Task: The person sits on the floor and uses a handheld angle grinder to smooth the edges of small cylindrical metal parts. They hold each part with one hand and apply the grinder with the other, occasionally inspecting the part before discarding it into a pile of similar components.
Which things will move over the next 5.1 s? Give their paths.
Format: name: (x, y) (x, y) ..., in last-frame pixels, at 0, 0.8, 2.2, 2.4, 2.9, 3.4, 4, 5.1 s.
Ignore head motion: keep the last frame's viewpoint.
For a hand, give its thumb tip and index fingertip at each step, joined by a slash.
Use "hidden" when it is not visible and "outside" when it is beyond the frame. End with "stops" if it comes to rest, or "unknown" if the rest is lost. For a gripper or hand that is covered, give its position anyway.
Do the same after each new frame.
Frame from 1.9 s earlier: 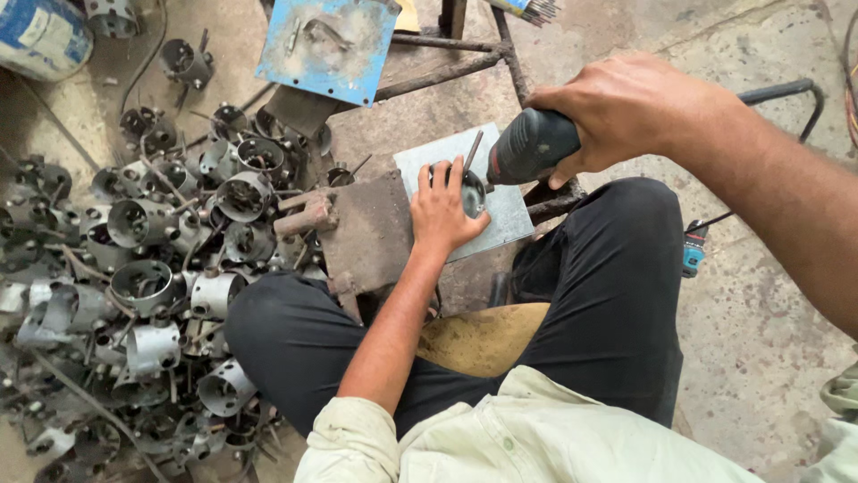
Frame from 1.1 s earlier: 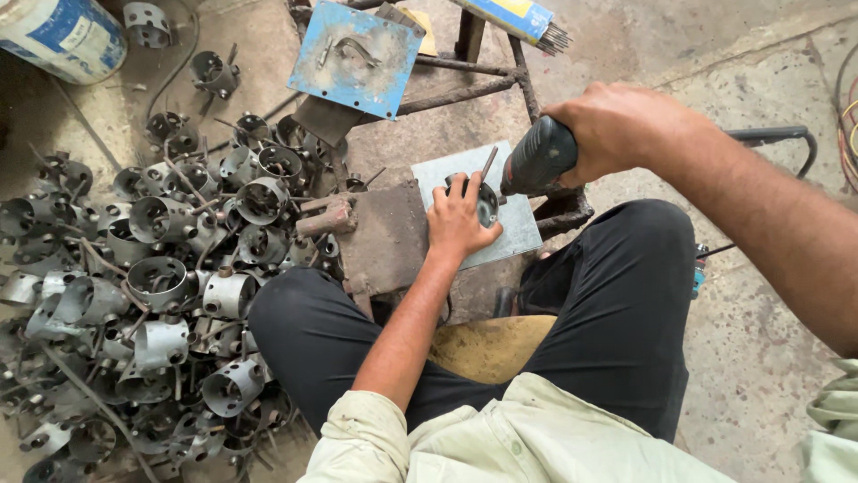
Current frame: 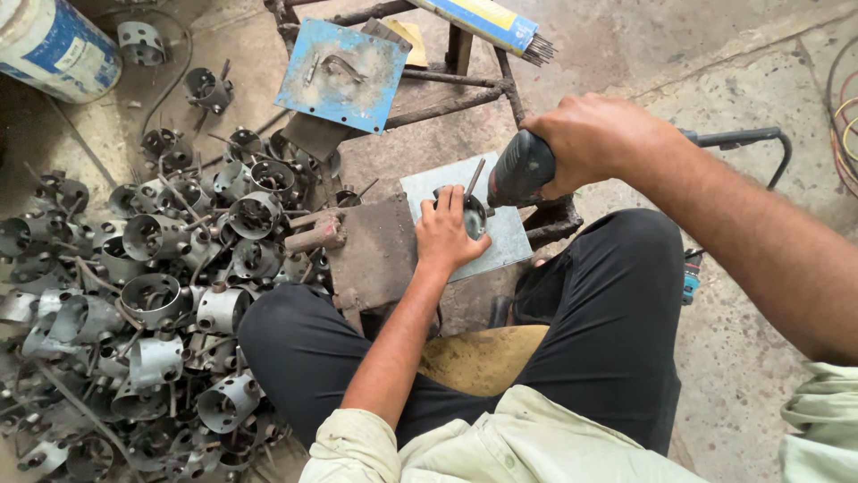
right hand: (550, 197)/(541, 150) (545, 197)/(538, 151) (559, 186)/(536, 146) (553, 190)/(536, 147) (554, 187)/(533, 145) (584, 181)/(541, 136) (570, 187)/(526, 129) (571, 187)/(535, 123)

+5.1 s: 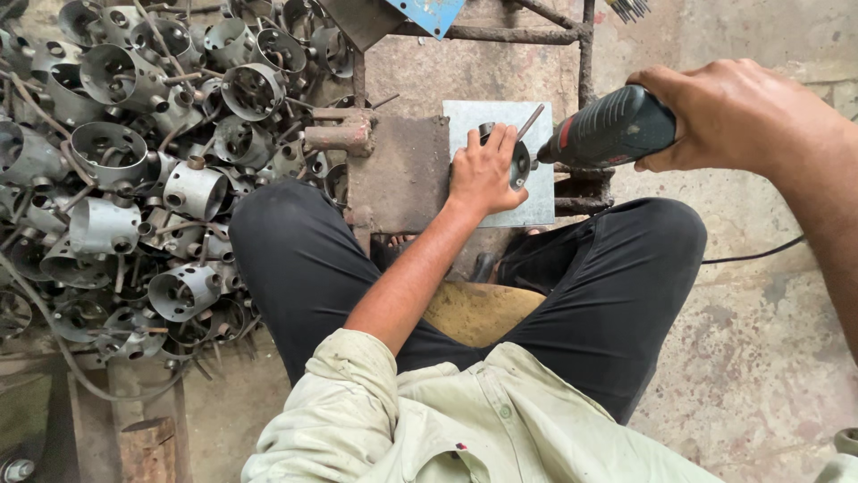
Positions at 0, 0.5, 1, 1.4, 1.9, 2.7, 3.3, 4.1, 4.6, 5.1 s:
dark corded power drill with red band: (615, 129) (683, 111) (699, 177) (651, 183) (657, 219) (649, 206) (645, 178) (636, 170) (610, 146) (595, 151)
metal cylinder part with cross rod: (504, 158) (500, 155) (485, 141) (492, 156) (497, 148) stops
left hand: (520, 190)/(505, 126) (514, 188)/(507, 127) (498, 188)/(520, 118) (569, 213)/(550, 125) (633, 233)/(640, 177) (629, 225)/(630, 165) (527, 198)/(519, 116) (519, 185)/(512, 115) (516, 183)/(507, 110) (513, 185)/(497, 115)
right hand: (647, 169)/(639, 85) (725, 168)/(730, 68) (716, 219)/(745, 145) (682, 230)/(698, 152) (661, 261)/(705, 203) (657, 253)/(691, 210) (666, 219)/(676, 141) (659, 212)/(670, 138) (632, 191)/(630, 120) (630, 185)/(636, 126)

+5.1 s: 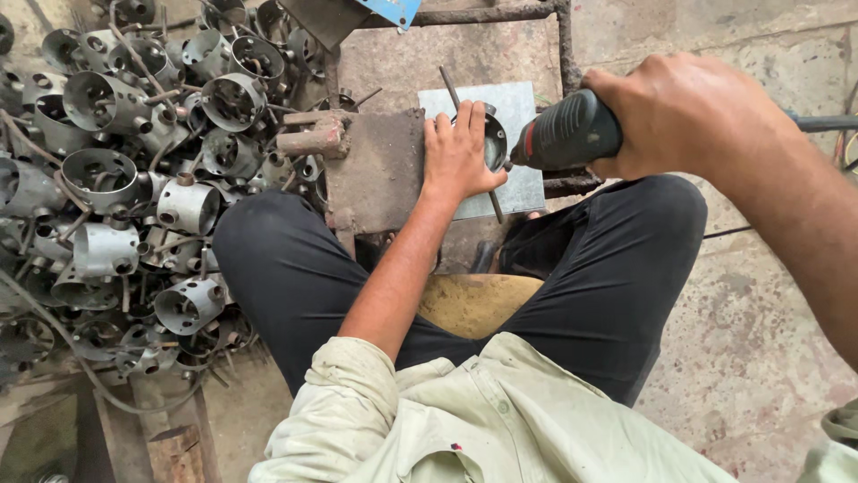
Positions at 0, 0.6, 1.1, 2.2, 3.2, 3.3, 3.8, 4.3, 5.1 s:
left hand: (500, 172)/(475, 103) (498, 173)/(473, 104) (498, 171)/(472, 100) (463, 132)/(471, 96) (469, 125)/(472, 98) stops

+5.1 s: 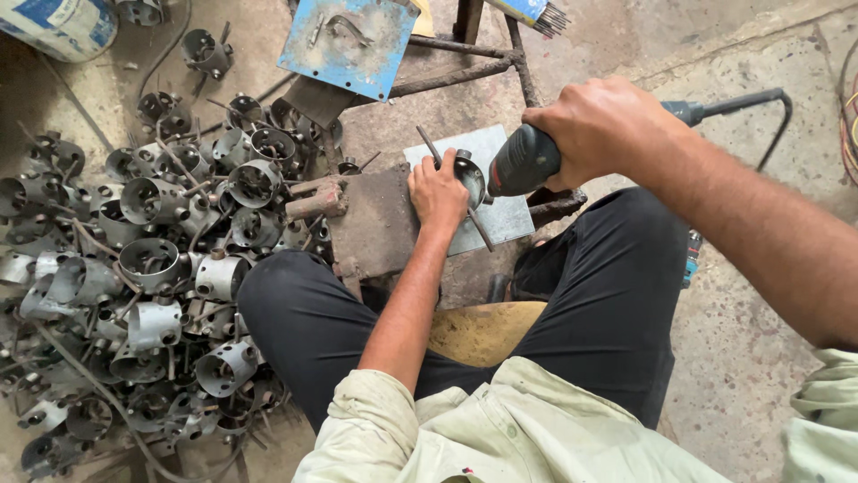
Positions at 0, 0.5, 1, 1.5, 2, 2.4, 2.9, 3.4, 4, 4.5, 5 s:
dark corded power drill with red band: (524, 160) (521, 159) (517, 162) (518, 158) (519, 156) (519, 153) (519, 155) (522, 149) (542, 138) (579, 163) (557, 159)
left hand: (452, 179)/(451, 150) (448, 174)/(450, 152) (451, 176)/(451, 152) (449, 175)/(450, 151) (448, 173)/(450, 150) (449, 170)/(451, 151) (450, 168)/(452, 148) (450, 168)/(453, 149) (447, 167)/(451, 148) (479, 177)/(479, 139) (476, 208)/(480, 161)
right hand: (556, 182)/(546, 136) (551, 178)/(542, 134) (552, 176)/(539, 137) (550, 174)/(533, 130) (572, 173)/(514, 120) (577, 160)/(512, 115) (554, 187)/(517, 110) (560, 174)/(533, 104) (584, 163)/(555, 93) (623, 196)/(604, 128) (596, 191)/(582, 121)

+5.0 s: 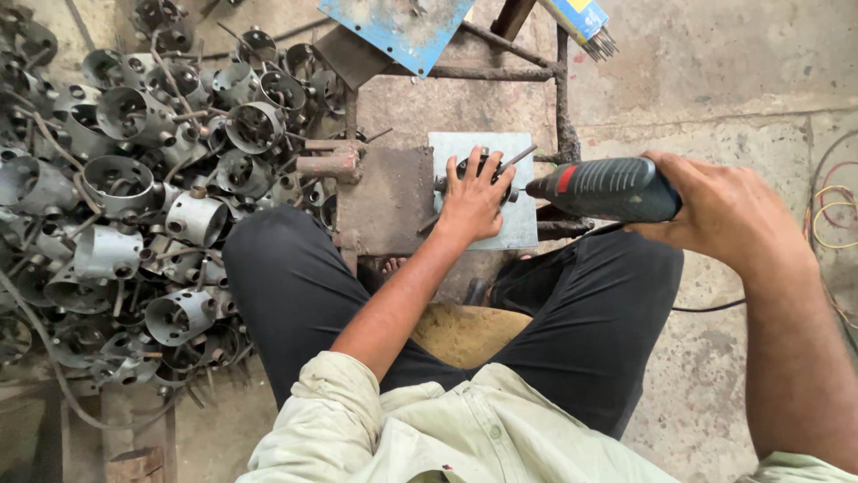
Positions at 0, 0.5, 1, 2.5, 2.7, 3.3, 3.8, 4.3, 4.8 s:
dark corded power drill with red band: (609, 188) (605, 190) (606, 188) (599, 164) (591, 166) (581, 171) stops
left hand: (494, 213)/(512, 167) (500, 206)/(529, 180) (500, 206)/(531, 179) (542, 182)/(528, 128) (506, 214)/(505, 156) (492, 217)/(497, 160) stops
right hand: (639, 230)/(646, 158) (634, 227)/(638, 158) (638, 226)/(638, 154) (612, 206)/(630, 152) (613, 208)/(625, 154) (597, 209)/(615, 155) (595, 208)/(609, 148) (601, 200)/(602, 144) (601, 204)/(602, 144)

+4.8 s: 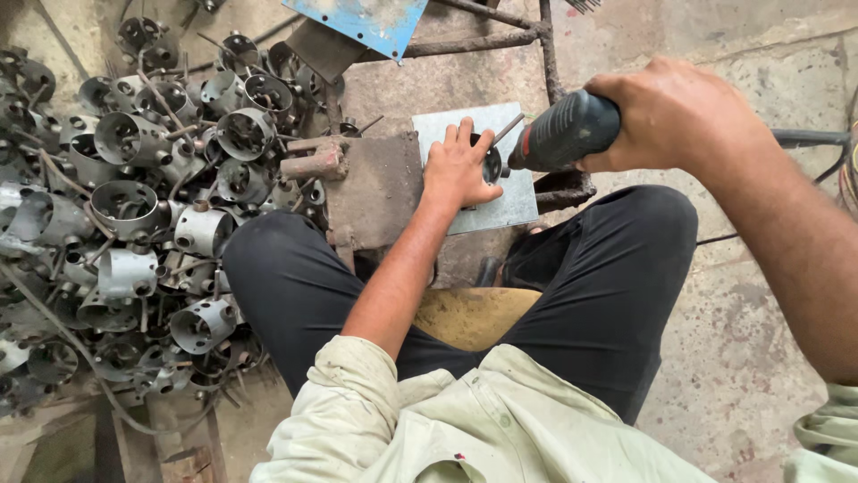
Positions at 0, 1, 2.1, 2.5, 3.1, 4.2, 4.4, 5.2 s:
right hand: (594, 164)/(589, 100) (596, 168)/(594, 106) (594, 168)/(591, 103) (594, 168)/(588, 101) (598, 168)/(590, 103) (601, 164)/(589, 106) (601, 165)/(587, 105) (605, 184)/(579, 109)

